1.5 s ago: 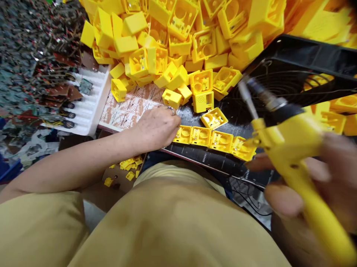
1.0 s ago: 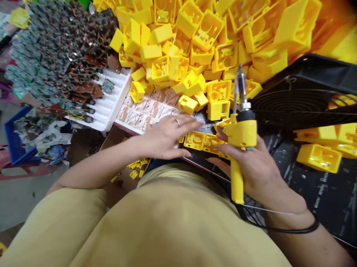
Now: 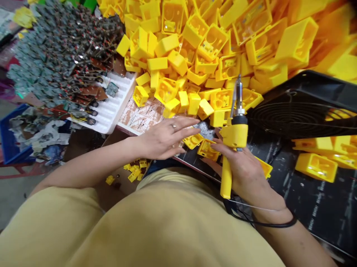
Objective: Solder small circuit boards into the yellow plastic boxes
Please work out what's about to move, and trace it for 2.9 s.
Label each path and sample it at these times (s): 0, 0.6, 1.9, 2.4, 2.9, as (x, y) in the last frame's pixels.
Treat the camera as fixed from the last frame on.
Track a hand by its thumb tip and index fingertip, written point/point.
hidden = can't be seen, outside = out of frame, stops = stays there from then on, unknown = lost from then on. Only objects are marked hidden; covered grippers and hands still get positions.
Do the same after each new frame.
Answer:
yellow soldering gun: (235, 136) (213, 134) (215, 130) (229, 147) (248, 169)
yellow plastic box: (193, 139) (150, 115) (155, 115) stops
small green and brown circuit board: (112, 89) (112, 89) (166, 141) (177, 143) hidden
left hand: (185, 149)/(197, 135) (154, 129)/(159, 119) (178, 131)/(181, 132) (180, 136)/(184, 138) (184, 135)/(184, 134)
right hand: (209, 158)/(210, 147) (195, 152)/(194, 143) (193, 152)/(192, 138) unknown

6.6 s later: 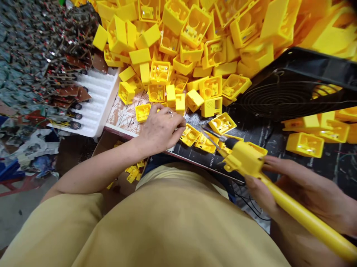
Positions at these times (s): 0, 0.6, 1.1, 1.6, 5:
yellow soldering gun: (245, 159) (222, 158) (240, 156) hidden hidden
right hand: (239, 180)/(257, 159) (227, 172)/(233, 174) (242, 172)/(246, 169) unknown

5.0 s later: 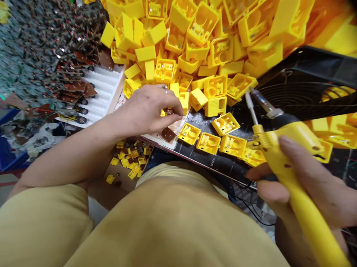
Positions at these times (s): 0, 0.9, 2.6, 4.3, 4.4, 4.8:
yellow soldering gun: hidden (222, 127) (207, 117) (239, 158) (229, 161) (219, 161)
yellow plastic box: (190, 133) (190, 133) (190, 133) (180, 136) stops
yellow plastic box: (209, 143) hidden (192, 134) (198, 139) stops
yellow plastic box: hidden (171, 119) (181, 101) stops
small green and brown circuit board: hidden hidden (71, 26) (161, 132) stops
left hand: (180, 121)/(182, 121) (174, 130)/(177, 115) (79, 34)/(87, 42) (170, 136)/(169, 138) stops

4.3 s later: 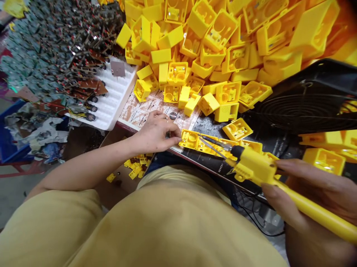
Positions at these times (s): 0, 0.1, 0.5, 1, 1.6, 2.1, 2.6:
yellow soldering gun: (254, 166) (244, 169) (233, 168) (222, 167) (234, 162) (243, 158) (233, 160)
small green and brown circuit board: (170, 134) (172, 135) (171, 133) (170, 130) (168, 126) (166, 129) (172, 133)
left hand: (179, 139)/(177, 141) (178, 139)/(177, 141) (177, 139)/(175, 142) (180, 141)/(176, 142) (180, 134)/(178, 126) (175, 132)/(174, 133) (179, 134)/(177, 136)
right hand: (257, 178)/(285, 159) (246, 179)/(264, 161) (241, 184)/(247, 180) (229, 186)/(237, 184) unknown

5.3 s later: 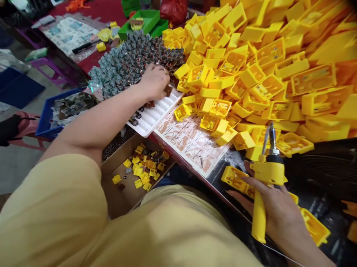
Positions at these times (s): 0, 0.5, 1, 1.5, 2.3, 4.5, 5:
yellow soldering gun: (268, 172) (268, 172) (294, 166) (320, 171) (294, 171) hidden (312, 223)
yellow plastic box: (234, 178) (234, 178) (234, 178) (234, 178) hidden (235, 172) (235, 171)
small green and brown circuit board: (167, 90) (166, 64) (216, 165) (250, 169) (240, 180) hidden hidden
left hand: (163, 94)/(167, 92) (168, 61)/(160, 65) (229, 168)/(229, 159) (227, 168)/(244, 159) (246, 177)/(245, 176) (227, 160)/(224, 161) (226, 160)/(223, 160)
right hand: (236, 188)/(239, 178) (237, 185)/(239, 175) (235, 181)/(248, 174) (254, 177)/(279, 181) (242, 179)/(260, 182) unknown

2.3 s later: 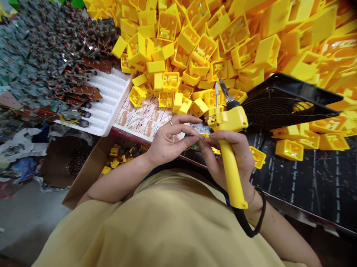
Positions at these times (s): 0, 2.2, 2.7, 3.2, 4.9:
yellow soldering gun: (229, 121) hidden (251, 156) (252, 153) (228, 162)
left hand: (200, 140)/(200, 140) (190, 132)/(189, 134) (189, 132)/(188, 133) (192, 126)/(187, 127) (190, 132)/(185, 134)

